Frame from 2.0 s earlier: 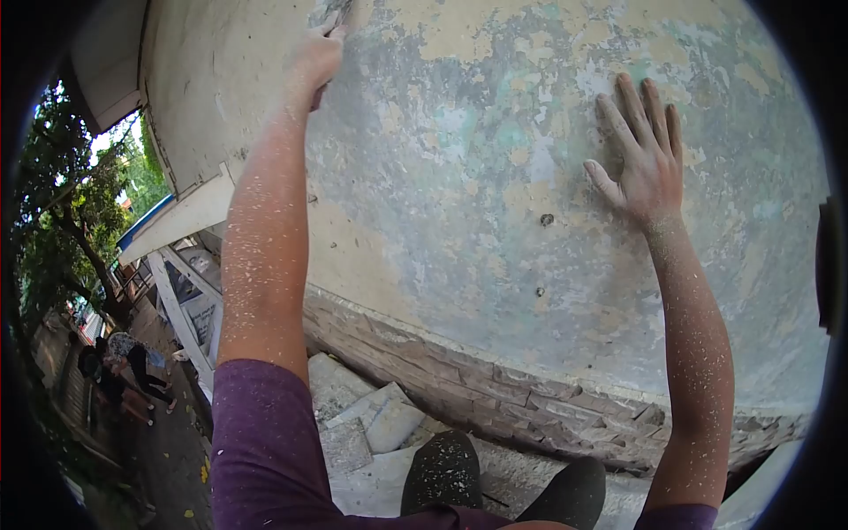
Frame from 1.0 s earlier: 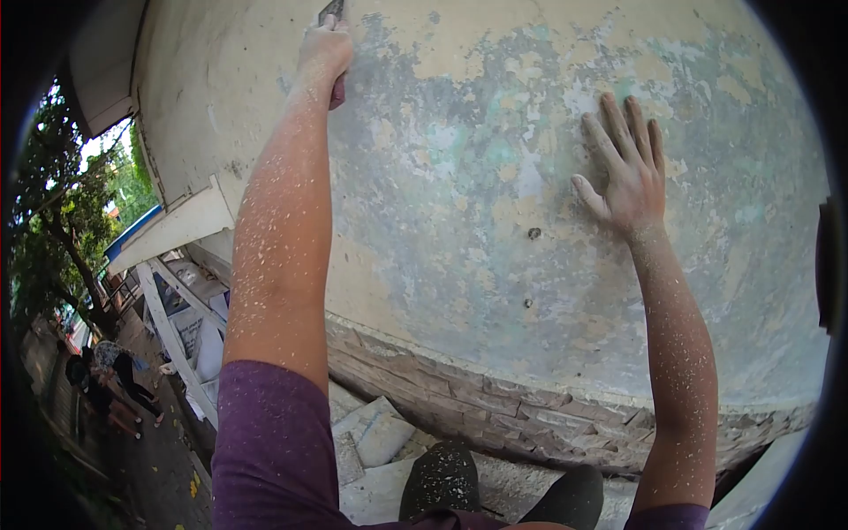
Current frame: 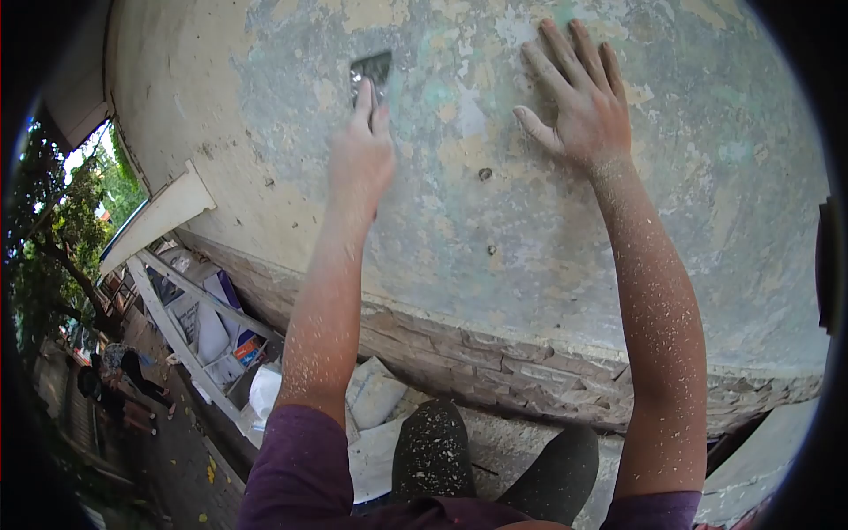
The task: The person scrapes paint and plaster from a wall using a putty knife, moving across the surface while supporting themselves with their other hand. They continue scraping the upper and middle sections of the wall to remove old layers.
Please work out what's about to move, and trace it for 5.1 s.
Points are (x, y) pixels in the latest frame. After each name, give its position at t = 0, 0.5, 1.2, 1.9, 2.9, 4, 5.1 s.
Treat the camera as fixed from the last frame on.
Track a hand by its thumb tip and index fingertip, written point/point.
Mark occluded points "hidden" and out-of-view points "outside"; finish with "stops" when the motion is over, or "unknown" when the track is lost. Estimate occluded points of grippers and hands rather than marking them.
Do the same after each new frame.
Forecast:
metal putty knife with dark red handle: (368, 90) (371, 183) (492, 235) (502, 252) (437, 183) hidden hidden
left hand: (383, 112)/(363, 88) (377, 206)/(355, 183) (488, 257)/(497, 269) (497, 270)/(504, 281) (439, 192)/(429, 201) unknown

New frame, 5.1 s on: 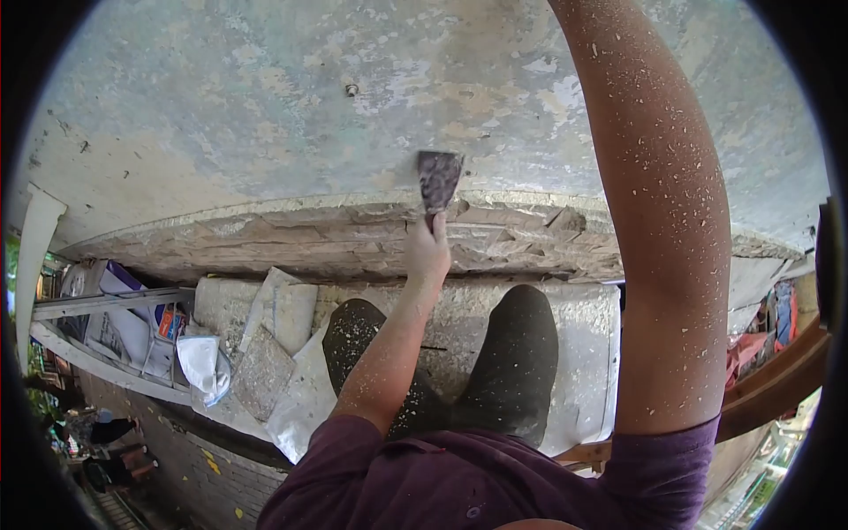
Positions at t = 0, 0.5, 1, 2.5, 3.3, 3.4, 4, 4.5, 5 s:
metal putty knife with dark red handle: hidden hidden hidden (512, 190) (427, 169) (399, 170) (519, 192) (492, 97) (413, 14)

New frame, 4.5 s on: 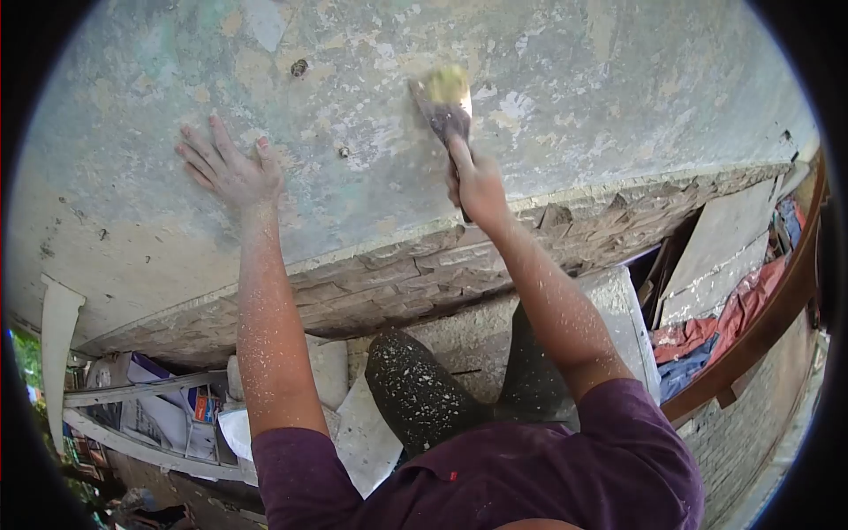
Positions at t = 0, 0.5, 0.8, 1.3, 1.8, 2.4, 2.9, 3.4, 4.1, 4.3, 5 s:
metal putty knife with dark red handle: (454, 130) (377, 82) (373, 40) (454, 106) (544, 214) (596, 152) (622, 209) (616, 200) (650, 172) (652, 177) (673, 157)
right hand: (455, 157)/(451, 190) (391, 114)/(390, 139) (385, 69)/(387, 107) (468, 131)/(458, 161) (539, 206)/(531, 231) (598, 168)/(590, 194) (624, 209)/(619, 227) (616, 201)/(606, 217) (666, 163)/(661, 172) (661, 170)/(659, 180) (671, 163)/(664, 173)

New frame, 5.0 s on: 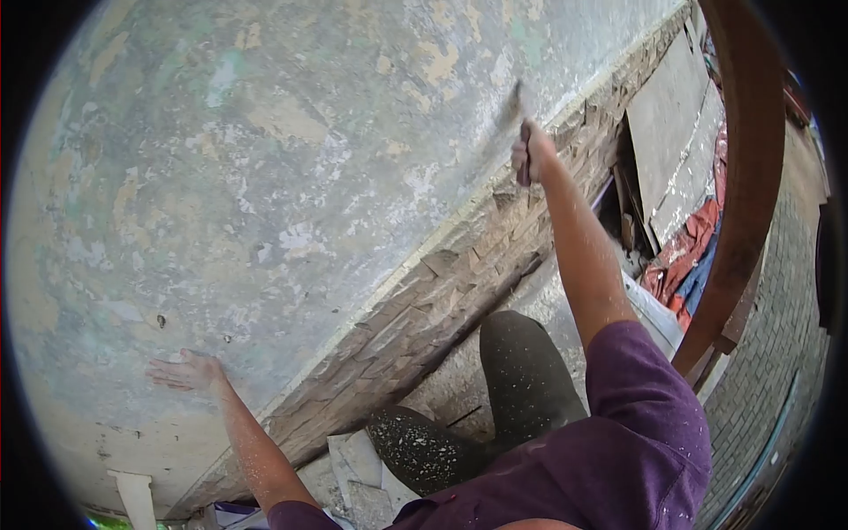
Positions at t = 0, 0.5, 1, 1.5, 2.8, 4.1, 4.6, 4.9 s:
metal putty knife with dark red handle: (522, 117) (454, 115) (417, 70) (459, 127) (464, 106) (270, 448) (213, 425) (199, 427)
right hand: (526, 124)/(522, 143) (453, 113)/(466, 148) (425, 86)/(435, 125) (462, 104)/(468, 139) (468, 84)/(468, 119) (171, 395)/(146, 381) (176, 389)/(151, 376) unknown

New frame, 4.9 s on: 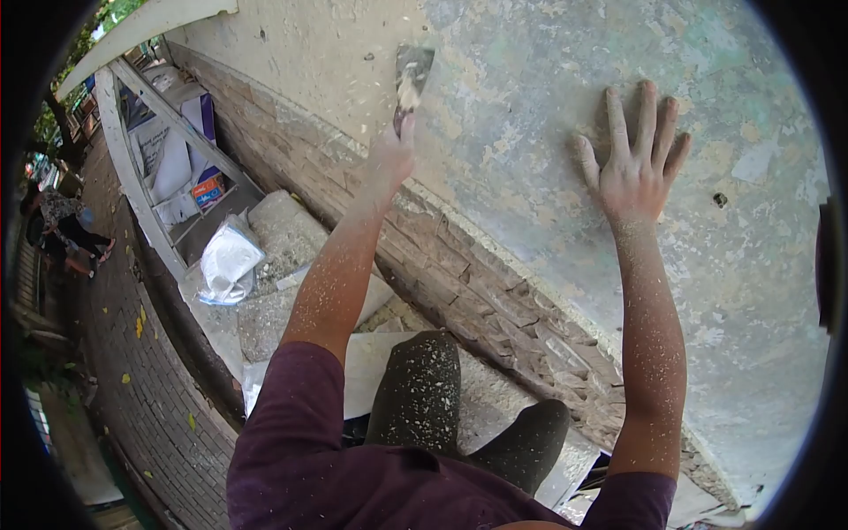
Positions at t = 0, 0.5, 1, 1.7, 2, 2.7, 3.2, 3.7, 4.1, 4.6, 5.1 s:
metal putty knife with dark red handle: (405, 103) (379, 177) (388, 134) (392, 117) (345, 142) (440, 240) (472, 194) hidden hidden hidden hidden
left hand: (409, 130)/(402, 135) (379, 179)/(377, 182) (389, 155)/(381, 157) (418, 106)/(395, 139) (348, 156)/(337, 184) (433, 262)/(421, 266) (493, 232)/(463, 250) unknown

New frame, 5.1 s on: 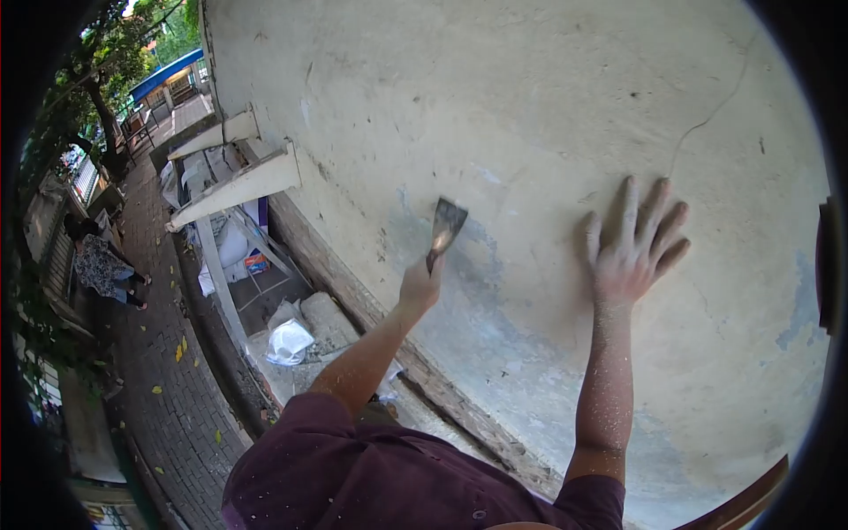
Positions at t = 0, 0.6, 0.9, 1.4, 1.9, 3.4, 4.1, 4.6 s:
metal putty knife with dark red handle: (439, 244) (387, 150) (393, 185) (385, 228) (458, 185) (634, 243) (669, 8) hidden
left hand: (442, 253)/(435, 258) (389, 170)/(387, 182) (394, 194)/(384, 201) (388, 236)/(377, 247) (464, 195)/(452, 201) (640, 263)/(605, 265) (562, 154)/(545, 96) (549, 157)/(541, 100)
right hand: (598, 213)/(632, 177) (597, 206)/(636, 176) (597, 207)/(640, 178) (606, 211)/(642, 184) (613, 222)/(647, 198) (619, 335)/(652, 314) (669, 85)/(687, 42) (777, 165)/(797, 140)

